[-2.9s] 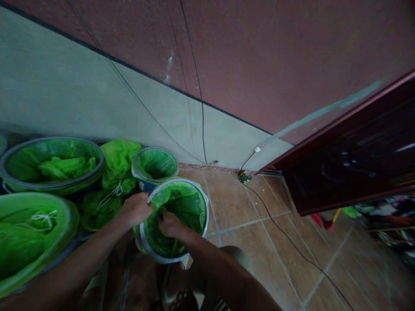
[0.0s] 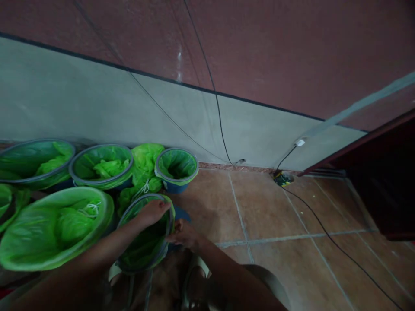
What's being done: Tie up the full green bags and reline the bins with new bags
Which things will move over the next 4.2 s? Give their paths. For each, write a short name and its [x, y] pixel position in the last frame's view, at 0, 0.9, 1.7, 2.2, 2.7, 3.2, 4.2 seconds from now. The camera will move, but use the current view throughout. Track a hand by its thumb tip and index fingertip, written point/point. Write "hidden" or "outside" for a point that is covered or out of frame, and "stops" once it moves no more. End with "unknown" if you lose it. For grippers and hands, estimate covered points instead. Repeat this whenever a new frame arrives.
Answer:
small blue bin with green liner: [148, 232] [152, 238] [157, 227] [163, 213] [162, 213] [159, 223] [157, 230]
left hand: [169, 204]/[164, 214] [179, 233]/[177, 233] [177, 225]/[174, 232] [168, 238]/[166, 240] [161, 244]/[162, 240] [178, 221]/[175, 227] [172, 251]/[172, 248]

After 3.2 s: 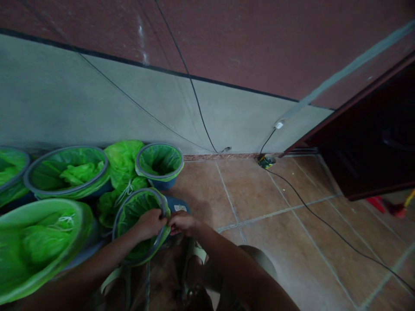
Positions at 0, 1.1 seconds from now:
left hand: [167, 218]/[164, 226] [163, 250]/[163, 247]

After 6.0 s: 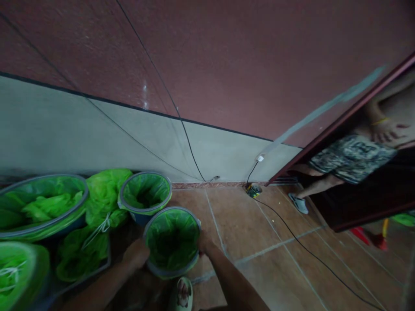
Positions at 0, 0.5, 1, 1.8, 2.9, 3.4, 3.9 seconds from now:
small blue bin with green liner: [172, 242] [192, 195] [190, 194] [192, 199] [192, 203] stops

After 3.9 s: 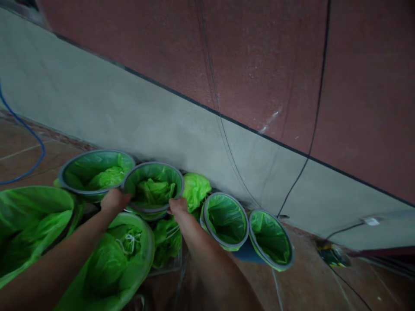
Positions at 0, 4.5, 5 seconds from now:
large dark blue bin: [153, 192] outside outside
gray bin rim ring: [153, 186] [262, 237] [262, 237]
full green drawstring bag: [154, 189] [209, 289] [210, 298]
right hand: [170, 202]/[169, 202] [254, 274]/[251, 263] [246, 279]/[244, 268]

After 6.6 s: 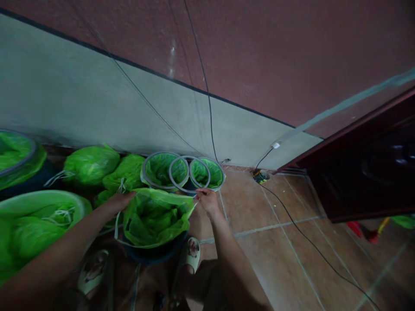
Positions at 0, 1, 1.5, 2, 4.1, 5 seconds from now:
right hand: [197, 192]/[194, 192] [193, 194]/[192, 192] [191, 197]/[189, 194] [190, 196]/[188, 195] [205, 180]/[203, 178] [174, 182]/[170, 185]

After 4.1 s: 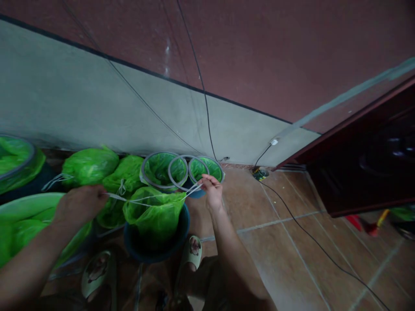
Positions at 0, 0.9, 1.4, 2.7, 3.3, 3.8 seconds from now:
full green drawstring bag: [156, 216] [158, 224] [160, 227] [155, 226] [159, 224] [155, 223]
left hand: [106, 195]/[103, 201] [171, 186]/[173, 190] [175, 203]/[174, 211] [168, 200]/[176, 199] [168, 197]/[174, 197] unknown
right hand: [203, 178]/[201, 177] [172, 181]/[169, 183] [182, 181]/[177, 173] [165, 197]/[166, 199] [175, 192]/[173, 193] [183, 194]/[185, 198]

